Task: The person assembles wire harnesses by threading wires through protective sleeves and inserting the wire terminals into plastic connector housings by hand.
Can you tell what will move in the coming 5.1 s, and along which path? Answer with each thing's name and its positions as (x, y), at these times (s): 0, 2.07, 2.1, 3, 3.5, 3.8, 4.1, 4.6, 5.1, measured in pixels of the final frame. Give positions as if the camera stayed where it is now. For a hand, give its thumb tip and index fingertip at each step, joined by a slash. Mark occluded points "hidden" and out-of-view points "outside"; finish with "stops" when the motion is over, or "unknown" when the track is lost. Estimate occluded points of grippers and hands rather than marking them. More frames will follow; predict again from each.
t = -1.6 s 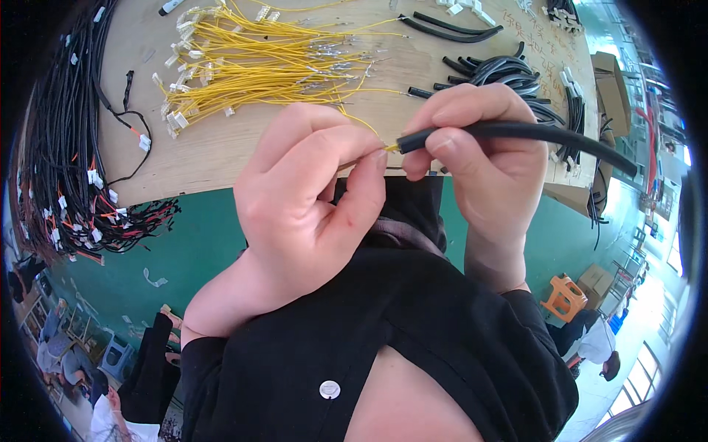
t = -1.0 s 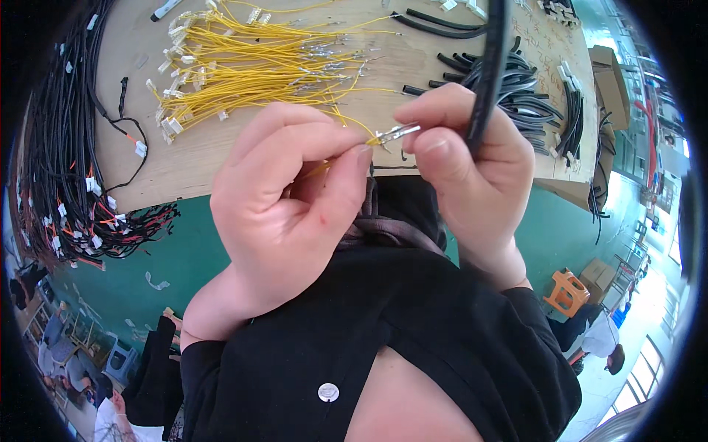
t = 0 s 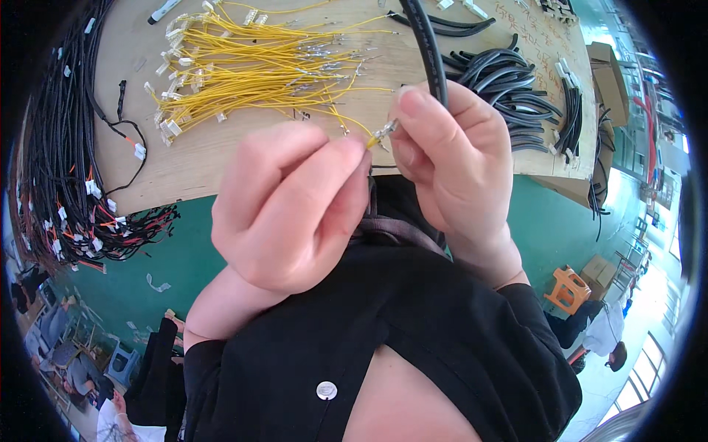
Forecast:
black protective sleeve: (431, 61) (474, 91) (474, 92) (454, 102) (458, 99) (477, 82) (490, 70) (498, 90) (507, 124)
yellow wire set with terminals: (372, 143) (375, 147) (377, 147) (358, 147) (395, 125) (414, 113) (397, 122) (382, 148) (364, 178)
left hand: (329, 150)/(340, 140) (344, 155)/(351, 147) (344, 152)/(352, 144) (343, 161)/(339, 149) (348, 164)/(346, 148) (375, 153)/(372, 138) (379, 144)/(374, 140) (356, 134)/(376, 130) (344, 165)/(341, 134)
right hand: (407, 99)/(389, 116) (423, 113)/(400, 109) (418, 119)/(397, 110) (418, 107)/(401, 122) (364, 138)/(372, 134) (491, 100)/(480, 88) (453, 75)/(440, 75) (458, 91)/(458, 85) (385, 168)/(373, 158)

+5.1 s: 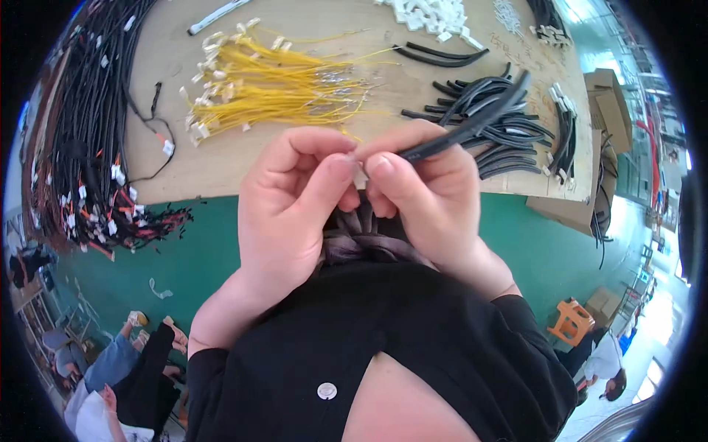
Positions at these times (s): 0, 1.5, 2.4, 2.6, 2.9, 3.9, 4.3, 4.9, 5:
black protective sleeve: (473, 126) (346, 178) (303, 229) (310, 212) (326, 210) hidden hidden (296, 213) (296, 202)
yellow wire set with terminals: (361, 175) (360, 156) (350, 152) (349, 151) (351, 154) (354, 157) (346, 144) (321, 160) (320, 149)
left hand: (345, 165)/(344, 141) (339, 191)/(344, 169) (336, 162)/(350, 151) (333, 153)/(354, 146) (324, 155)/(344, 149) (344, 176)/(351, 163) (337, 155)/(346, 149) (312, 172)/(317, 170) (310, 160)/(315, 155)
right hand: (376, 164)/(367, 158) (384, 102)/(350, 145) (358, 152)/(357, 124) (368, 153)/(371, 134) (362, 136)/(373, 142) (355, 125)/(375, 147) (358, 119)/(373, 137) (421, 44)/(425, 51) (446, 34)/(454, 27)

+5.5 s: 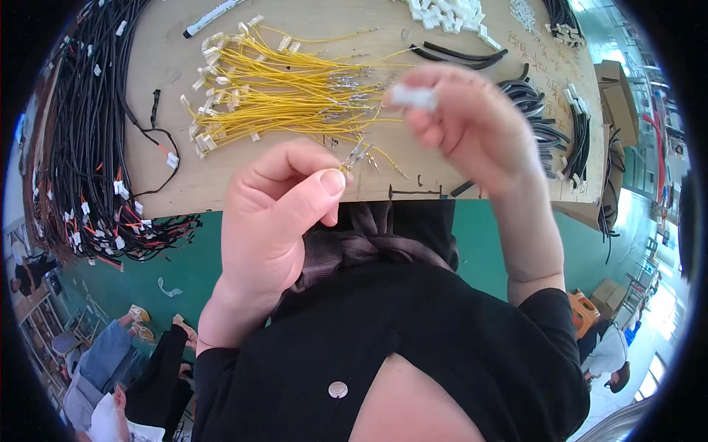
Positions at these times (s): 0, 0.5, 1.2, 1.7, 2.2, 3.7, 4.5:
yellow wire set with terminals: (345, 168) (349, 178) (359, 190) (368, 184) hidden (296, 146) hidden
white connector housing: (414, 97) (387, 143) (376, 174) (386, 171) (381, 172) (285, 139) (323, 136)
small white retainer clip: hidden hidden hidden hidden hidden (316, 23) (332, 138)
left hand: (333, 181)/(340, 178) (338, 188)/(343, 190) (349, 198)/(350, 199) (362, 198)/(366, 190) (359, 182)/(366, 184) (267, 124)/(270, 112) (305, 129)/(300, 121)
right hand: (442, 87)/(402, 77) (412, 119)/(374, 116) (406, 160)/(386, 156) (403, 146)/(391, 141) (390, 177)/(405, 162) (325, 27)/(321, 21) (352, 152)/(347, 143)

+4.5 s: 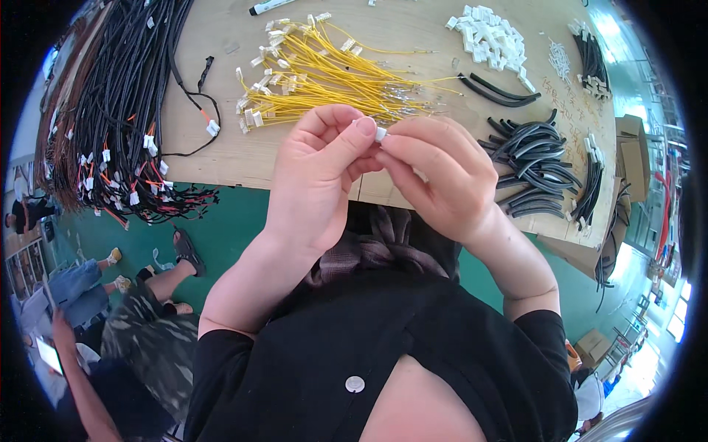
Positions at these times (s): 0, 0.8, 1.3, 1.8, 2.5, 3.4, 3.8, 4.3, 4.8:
black protective sleeve: hidden hidden hidden hidden hidden (578, 210) (588, 176) hidden hidden
white connector housing: (376, 133) (381, 146) (379, 165) (374, 206) (376, 232) (619, 165) (596, 149) hidden hidden
black protective sleeve: hidden hidden hidden hidden hidden hidden hidden (554, 159) (599, 160)
left hand: (362, 122)/(357, 114) (358, 135)/(358, 136) (345, 157)/(340, 158) (337, 216)/(336, 204) (343, 240)/(340, 223) unknown
right hand: (397, 152)/(399, 142) (397, 153)/(398, 136) (403, 166)/(406, 151) (412, 191)/(403, 182) (395, 221)/(396, 216) (624, 175)/(620, 164) (591, 155)/(602, 147) (550, 164)/(554, 151) (578, 173)/(576, 160)

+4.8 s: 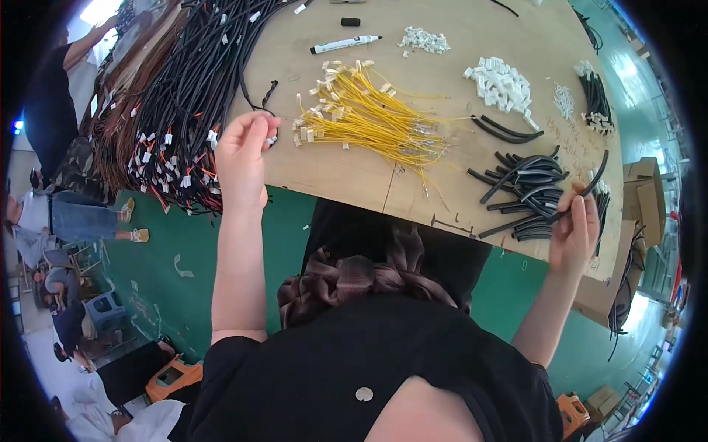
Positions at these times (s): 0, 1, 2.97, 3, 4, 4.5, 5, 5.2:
black protective sleeve: (594, 182) (490, 175) (439, 126) (442, 125) (467, 111) (481, 132) (498, 141) (504, 148)
yellow wire set with terminals: hidden (308, 112) (385, 156) (387, 155) (382, 153) (326, 219) (359, 220) (362, 222)
left hand: (268, 118)/(275, 116) (302, 102)/(294, 99) (378, 163)/(387, 161) (378, 163)/(387, 159) (372, 161)/(382, 158) (348, 165)/(354, 160) (374, 173)/(388, 163) (387, 176)/(400, 167)
right hand: (576, 197)/(574, 186) (490, 152)/(474, 173) (399, 153)/(389, 150) (403, 149)/(392, 147) (432, 116)/(403, 139) (443, 135)/(434, 121) (439, 151)/(425, 141) (434, 163)/(426, 162)

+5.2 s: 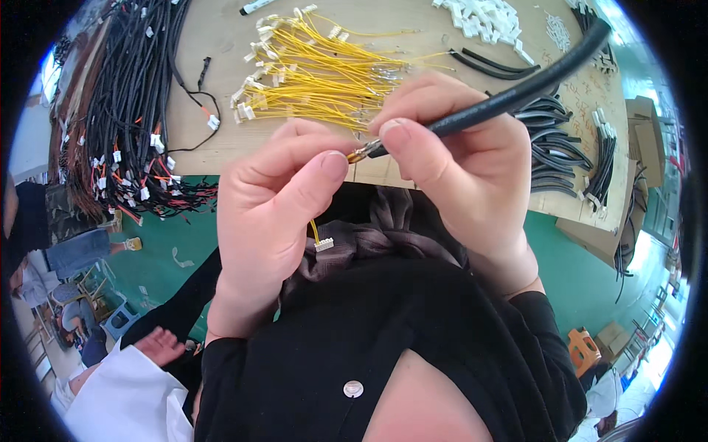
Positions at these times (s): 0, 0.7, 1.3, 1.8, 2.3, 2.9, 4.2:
black protective sleeve: (503, 102) (471, 82) (474, 103) (438, 102) (484, 121) (497, 118) (442, 126)
yellow wire set with terminals: (314, 224) (315, 211) (359, 151) (365, 149) (386, 158) hidden (515, 80)
left hand: (337, 158)/(355, 139) (333, 150)/(341, 143) (351, 154)/(355, 154) (349, 158)/(356, 154) (364, 169)/(372, 176) (402, 177)/(423, 141) (319, 165)/(322, 152)
right hand: (399, 131)/(389, 130) (442, 82)/(403, 94) (388, 128)/(385, 123) (418, 103)/(385, 121) (438, 129)/(421, 129) (425, 143)/(414, 151) (542, 82)/(490, 72)

